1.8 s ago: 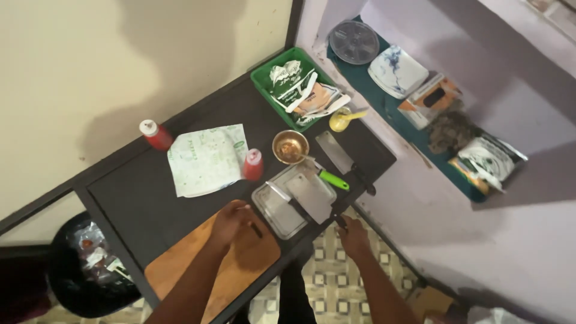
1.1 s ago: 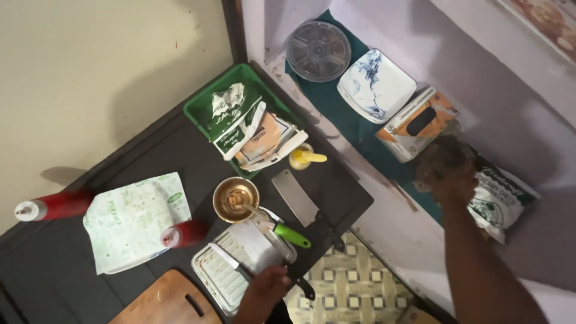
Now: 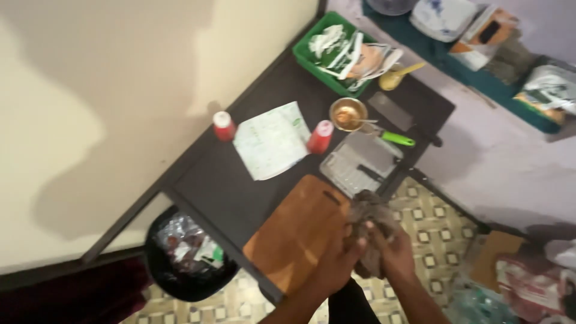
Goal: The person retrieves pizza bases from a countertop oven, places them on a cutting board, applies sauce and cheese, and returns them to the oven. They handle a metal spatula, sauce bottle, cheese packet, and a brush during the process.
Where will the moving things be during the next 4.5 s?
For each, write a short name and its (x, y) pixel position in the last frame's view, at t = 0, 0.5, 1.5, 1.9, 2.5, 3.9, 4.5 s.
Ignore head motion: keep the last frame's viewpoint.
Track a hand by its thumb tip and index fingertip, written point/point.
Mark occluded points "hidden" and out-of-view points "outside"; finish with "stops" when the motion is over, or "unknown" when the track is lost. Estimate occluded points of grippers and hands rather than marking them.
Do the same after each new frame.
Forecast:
gray-brown wiping cloth: (371, 225) (294, 193) (301, 255) (426, 175) (445, 73) (426, 76) (451, 165)
black-handled cleaver: (400, 118) (400, 118) (400, 118) (400, 118) (400, 118) (386, 123) (392, 127)
left hand: (357, 239)/(361, 228) (263, 273)/(264, 243) (255, 272)/(258, 251) (338, 226)/(332, 220) (393, 148)/(393, 138) (411, 129)/(409, 125) (345, 200)/(337, 184)
right hand: (374, 228)/(376, 219) (290, 197)/(294, 184) (328, 268)/(327, 250) (437, 199)/(435, 175) (422, 109)/(416, 101) (420, 92)/(417, 80) (465, 169)/(459, 165)

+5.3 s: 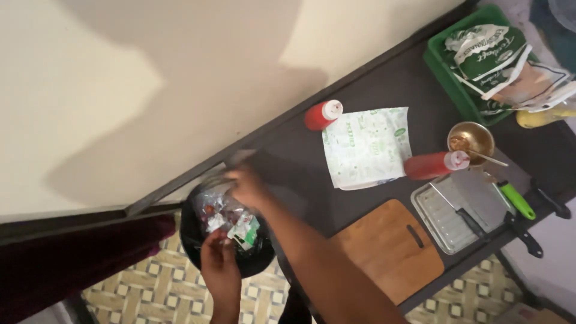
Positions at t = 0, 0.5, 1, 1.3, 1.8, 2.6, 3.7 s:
gray-brown wiping cloth: (227, 173) (286, 312) (291, 313) (403, 247) (352, 307) outside outside
left hand: (227, 242)/(220, 233) (250, 219)/(247, 212) (319, 227)/(314, 217) (325, 239)/(323, 234) (296, 272)/(300, 259) (305, 267)/(314, 256) outside
right hand: (230, 192)/(227, 174) (300, 317)/(303, 311) (306, 301)/(302, 285) (405, 277)/(412, 261) (362, 323)/(369, 298) outside outside

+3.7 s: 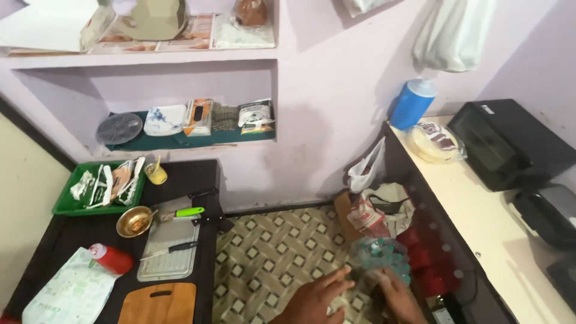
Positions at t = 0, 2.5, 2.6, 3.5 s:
right hand: (376, 283)/(372, 279) (310, 202)/(311, 202) (329, 219)/(327, 223) (489, 244)/(461, 237)

